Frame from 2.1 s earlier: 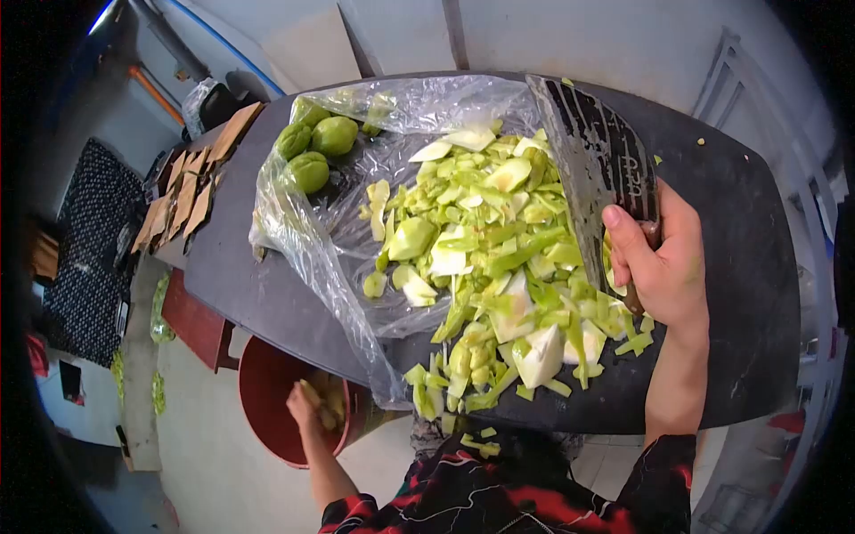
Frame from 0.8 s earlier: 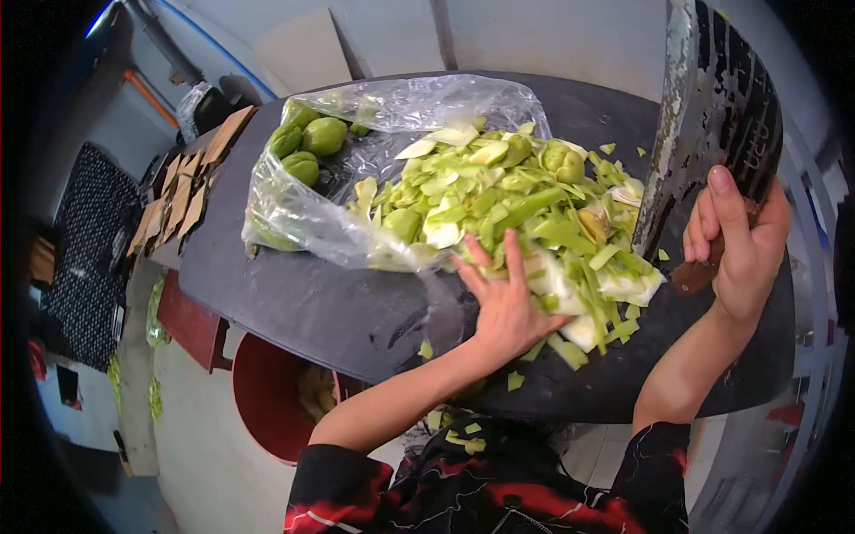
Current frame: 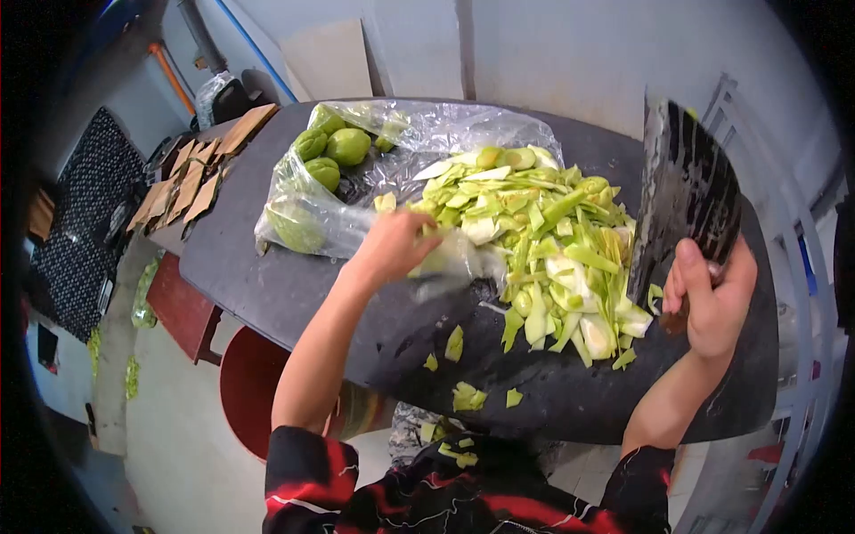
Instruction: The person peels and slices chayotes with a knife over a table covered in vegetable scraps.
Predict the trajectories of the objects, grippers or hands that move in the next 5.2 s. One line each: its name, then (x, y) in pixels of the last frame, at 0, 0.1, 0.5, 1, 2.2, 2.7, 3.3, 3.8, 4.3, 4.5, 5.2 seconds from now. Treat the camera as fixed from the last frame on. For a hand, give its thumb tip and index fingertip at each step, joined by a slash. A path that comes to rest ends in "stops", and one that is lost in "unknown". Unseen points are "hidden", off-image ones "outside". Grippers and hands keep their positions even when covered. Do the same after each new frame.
large dark cleaver: (684, 207) (688, 205) (644, 219) (589, 221) (507, 245) (505, 244) (508, 237) (426, 253) (432, 253) (436, 249) (438, 241)
peeled chayote piece: (423, 240) (423, 240) (423, 239) (414, 195) (448, 220) (461, 229) (446, 224) (390, 211) (401, 215) (412, 218) (412, 216)
left hand: (433, 232)/(428, 213) (417, 274)/(412, 267) (429, 253)/(413, 225) (376, 167)/(414, 176) (427, 193)/(463, 191) (443, 201)/(467, 203) (426, 191)/(457, 194) (363, 199)/(396, 187) (375, 203)/(408, 196) (385, 206)/(418, 201) (389, 199)/(421, 190)
right hand: (684, 236)/(686, 237) (689, 238)/(689, 234) (645, 248)/(649, 253) (598, 256)/(616, 260) (512, 250)/(520, 265) (511, 248)/(520, 266) (514, 246)/(521, 254) (455, 294)/(452, 283) (461, 288)/(457, 276) (462, 287)/(459, 274) (467, 282)/(470, 278)

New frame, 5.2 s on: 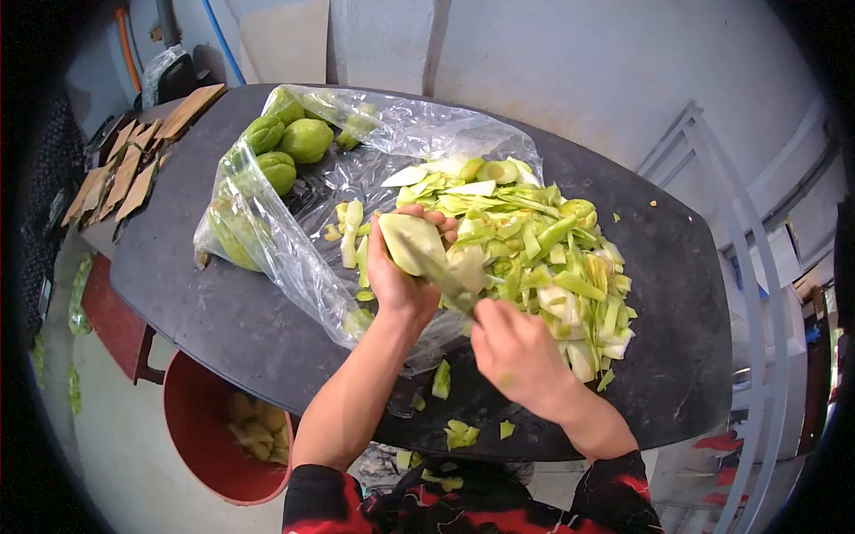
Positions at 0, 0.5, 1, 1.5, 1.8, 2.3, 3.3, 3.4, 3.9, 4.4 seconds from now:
large dark cleaver: (444, 278) (429, 297) (429, 290) (422, 289) (480, 270) (487, 271) (490, 265) (490, 265) (498, 260) (490, 262)
peeled chayote piece: (410, 244) (411, 247) (425, 255) (414, 246) (390, 233) (412, 238) (416, 242) (419, 243) (452, 265) (454, 265)
left hand: (374, 217)/(418, 210) (367, 223)/(412, 217) (384, 233)/(428, 231) (382, 219)/(420, 219) (349, 205)/(388, 202) (383, 195)/(423, 200) (389, 199)/(425, 205) (392, 201)/(428, 205) (422, 224)/(450, 224) (418, 231)/(436, 229)
right hand: (478, 326)/(485, 323) (469, 341)/(469, 326) (462, 340)/(465, 324) (462, 336)/(467, 326) (491, 287)/(495, 298) (501, 278)/(507, 291) (506, 276)/(514, 293) (506, 276)/(515, 293) (505, 273)/(507, 286) (497, 278)/(505, 288)

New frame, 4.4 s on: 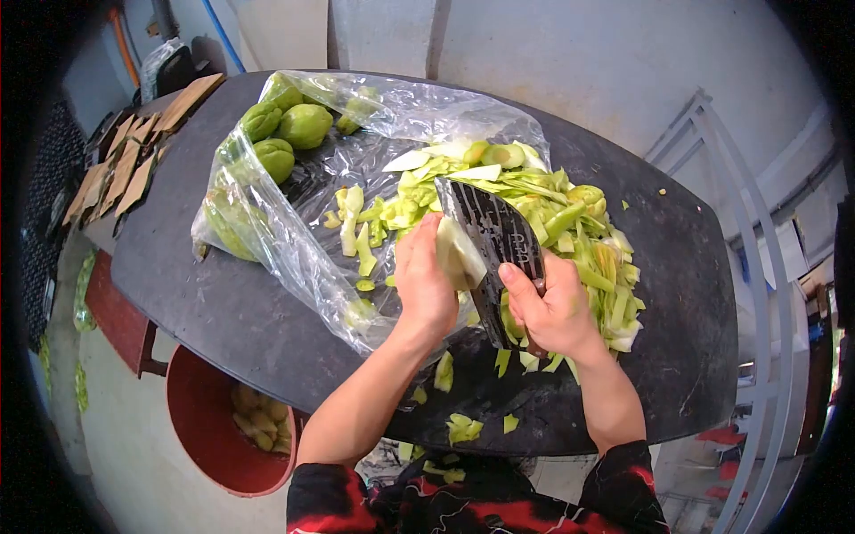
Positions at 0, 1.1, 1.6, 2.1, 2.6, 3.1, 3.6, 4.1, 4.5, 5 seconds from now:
large dark cleaver: (494, 251) (499, 255) (496, 256) (513, 241) (431, 292) (437, 285) (436, 287) (472, 245) (496, 265) (520, 257)
peeled chayote piece: (457, 254) (457, 252) (461, 249) (447, 242) (405, 232) (421, 240) (428, 244) (441, 229) (444, 247) (427, 236)
left hand: (418, 218)/(438, 216) (437, 207)/(477, 209) (436, 209)/(464, 227) (410, 199)/(443, 205) (352, 215)/(391, 197) (368, 226)/(408, 203) (371, 228)/(415, 210) (468, 239)/(437, 174) (455, 275)/(459, 176) (399, 235)/(439, 168)
right hand: (503, 268)/(511, 279) (507, 256)/(514, 275) (502, 254)/(508, 277) (519, 245)/(526, 261) (473, 337)/(481, 328) (483, 330)/(484, 318) (475, 334)/(480, 321) (498, 300)/(506, 286) (525, 290)/(534, 289) (537, 269)/(541, 275)

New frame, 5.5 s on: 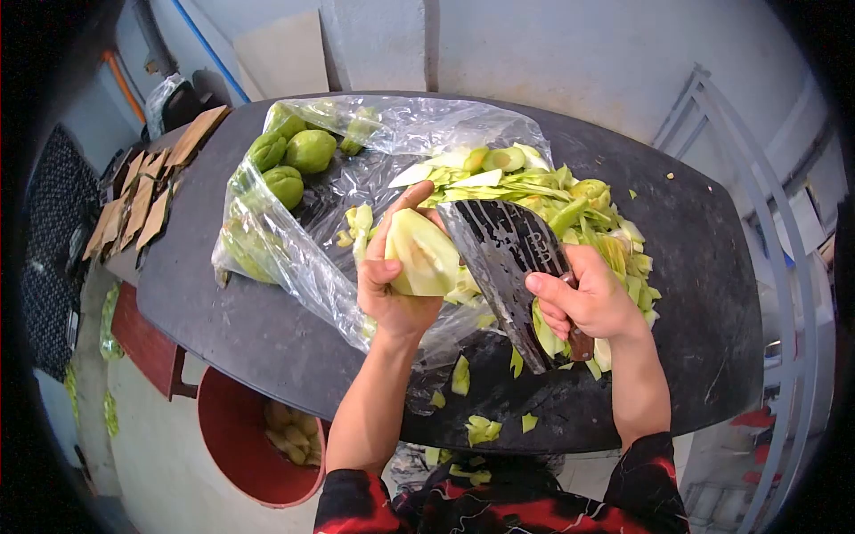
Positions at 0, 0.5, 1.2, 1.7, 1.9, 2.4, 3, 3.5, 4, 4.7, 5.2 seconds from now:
large dark cleaver: (510, 267) (504, 273) (486, 265) (511, 224) (454, 298) (448, 301) (497, 245) (520, 255) (583, 295) (650, 291) (649, 289)
peeled chayote piece: (422, 254) (422, 256) (436, 272) (419, 239) (423, 233) (433, 235) (428, 242) (336, 234) (269, 436) hidden hidden
pile of green chayote peels: (554, 224) (554, 224) (554, 224) (554, 224) (554, 224) (554, 224) (554, 224) (554, 224) (554, 224) (554, 224) (576, 277)
left hand: (390, 268)/(422, 184) (385, 266)/(413, 187) (424, 272)/(452, 205) (391, 215)/(417, 208) (427, 225)/(417, 207) (392, 215)/(425, 212) (398, 219)/(418, 213) (314, 214)/(345, 200) (263, 430)/(272, 434) (505, 440)/(482, 382) (585, 362)/(574, 300)
right hand: (529, 279)/(541, 291) (521, 286)/(530, 295) (505, 282)/(512, 293) (527, 259)/(535, 258) (501, 317)/(499, 310) (490, 318)/(483, 313) (528, 271)/(523, 261) (558, 296)/(564, 291) (602, 323)/(616, 331) (652, 314)/(660, 324) (651, 313)/(659, 321)

